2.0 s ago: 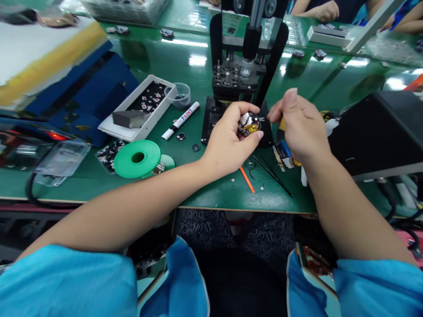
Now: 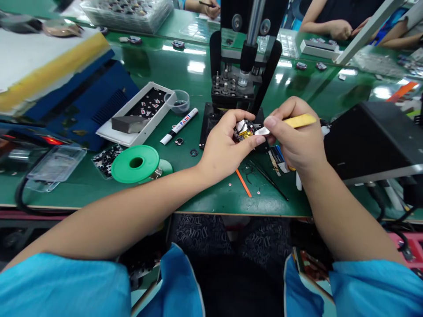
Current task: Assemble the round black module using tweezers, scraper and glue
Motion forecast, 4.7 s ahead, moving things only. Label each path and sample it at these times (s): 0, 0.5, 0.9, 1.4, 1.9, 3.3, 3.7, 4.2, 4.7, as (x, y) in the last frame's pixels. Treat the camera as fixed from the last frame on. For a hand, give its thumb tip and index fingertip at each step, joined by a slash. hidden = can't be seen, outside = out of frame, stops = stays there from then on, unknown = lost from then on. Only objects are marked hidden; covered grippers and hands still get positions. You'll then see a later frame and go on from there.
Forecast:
round black module: (245, 129) (245, 130) (244, 131) (246, 130) (246, 131) (244, 131) (243, 131) (250, 139) (245, 132)
yellow-handled metal scraper: (287, 124) (284, 127) (282, 130) (289, 121) (275, 128) (222, 187) stops
long black tweezers: (270, 179) (270, 179) (270, 179) (270, 179) (270, 179) hidden hidden (271, 142) (283, 117)
left hand: (268, 137)/(253, 121) (272, 136)/(252, 123) (270, 134)/(252, 127) (266, 139)/(254, 122) (269, 135)/(254, 119) (270, 137)/(253, 120) (270, 135)/(252, 120) (276, 147)/(262, 132) (267, 136)/(255, 123)

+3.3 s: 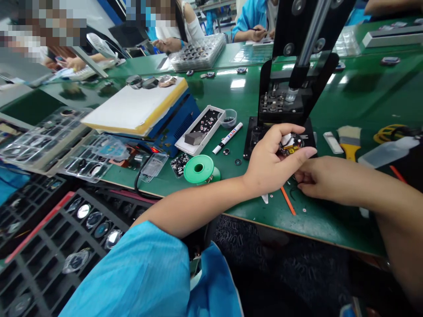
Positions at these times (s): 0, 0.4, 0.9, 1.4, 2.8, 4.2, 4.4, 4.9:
round black module: (291, 144) (290, 143) (298, 151) (292, 144) stops
long black tweezers: hidden hidden (324, 155) (342, 130) (367, 110) (366, 120) (368, 122) (369, 127)
left hand: (323, 150)/(302, 132) (323, 149)/(300, 132) (332, 161)/(311, 144) (319, 149)/(303, 135) (310, 153)/(302, 137) (301, 151)/(296, 136) (303, 151)/(295, 137) (304, 150)/(296, 137)
right hand: (303, 188)/(307, 187) (303, 177)/(305, 172) (317, 138)/(316, 127) (298, 135)/(300, 131) (325, 118)/(328, 122) (306, 137)/(314, 135) (305, 138)/(309, 138) (303, 140)/(308, 145)

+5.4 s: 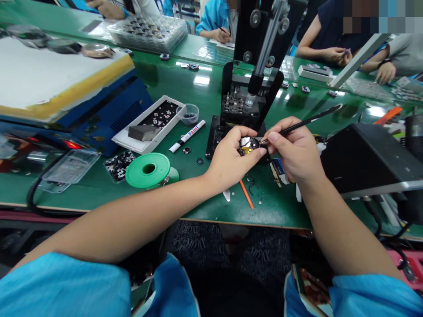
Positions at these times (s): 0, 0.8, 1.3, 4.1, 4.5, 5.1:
long black tweezers: (301, 124) (296, 126) (295, 129) (292, 124) (296, 121) (307, 120)
left hand: (262, 151)/(254, 137) (256, 144)/(252, 137) (253, 146)/(252, 139) unknown
right hand: (266, 134)/(272, 135) (267, 133)/(272, 133) (265, 135)/(268, 138) (256, 134)/(272, 134) (267, 116)/(268, 129) (270, 115)/(279, 129)

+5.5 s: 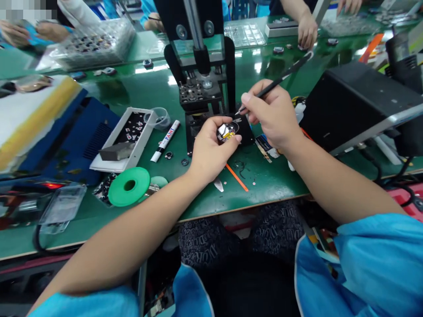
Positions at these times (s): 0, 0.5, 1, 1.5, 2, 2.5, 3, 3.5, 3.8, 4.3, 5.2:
long black tweezers: (273, 85) (273, 84) (272, 86) (273, 87) (273, 86) (268, 90) (259, 96) (258, 96) (260, 95) (261, 101) (262, 102)
left hand: (238, 138)/(231, 121) (244, 144)/(239, 122) (245, 139)/(234, 118) (228, 128)/(229, 120) (231, 127)/(228, 119) (226, 125)/(225, 122) (225, 123)/(224, 121) (221, 120)/(215, 122) stops
right hand: (235, 90)/(246, 103) (236, 94)/(251, 102) (237, 93)/(248, 102) (236, 96)/(246, 108) (234, 97)/(245, 105) (232, 102)/(243, 109) (224, 116)/(238, 119) (224, 119)/(237, 118) (224, 119)/(237, 116) (224, 122)/(234, 120) (224, 119)/(231, 121)

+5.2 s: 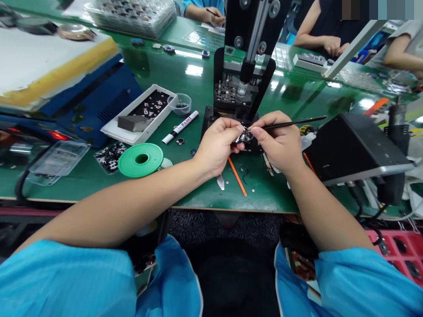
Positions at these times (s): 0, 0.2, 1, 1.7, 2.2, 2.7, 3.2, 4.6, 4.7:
long black tweezers: (287, 124) (288, 119) (289, 119) (287, 125) (292, 123) (295, 119) (295, 124) (276, 121) (277, 124)
left hand: (242, 129)/(238, 127) (243, 129)/(239, 128) (244, 129)/(242, 129) (245, 129)/(241, 128) (246, 127)/(243, 122) (252, 140)/(246, 124) (251, 139)/(243, 119) (257, 120)/(255, 125) (257, 115)/(253, 129)
right hand: (250, 128)/(254, 131) (251, 127)/(256, 128) (252, 128)/(257, 129) (250, 129)/(253, 134) (257, 124)/(258, 126) (258, 121)/(261, 126) (259, 122)/(260, 130) (251, 129)/(256, 126) (251, 130)/(255, 127)

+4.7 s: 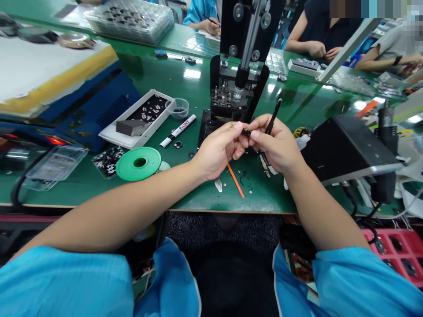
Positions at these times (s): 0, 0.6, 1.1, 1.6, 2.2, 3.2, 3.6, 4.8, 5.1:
round black module: (244, 132) (244, 134) (244, 137) (248, 139) (248, 139) (242, 139) stops
long black tweezers: (271, 126) (266, 131) (261, 131) (266, 132) (267, 132) (264, 134) stops
left hand: (251, 117)/(249, 131) (251, 109)/(248, 140) (251, 120)/(247, 139) (252, 123)/(248, 139) (252, 122)/(248, 139) (245, 108)/(250, 141) stops
right hand: (246, 132)/(250, 128) (245, 135)/(241, 132) (242, 140)/(242, 135) (245, 142)/(245, 138) (245, 142)/(246, 137) (243, 143)/(237, 136) (242, 144)/(236, 136) stops

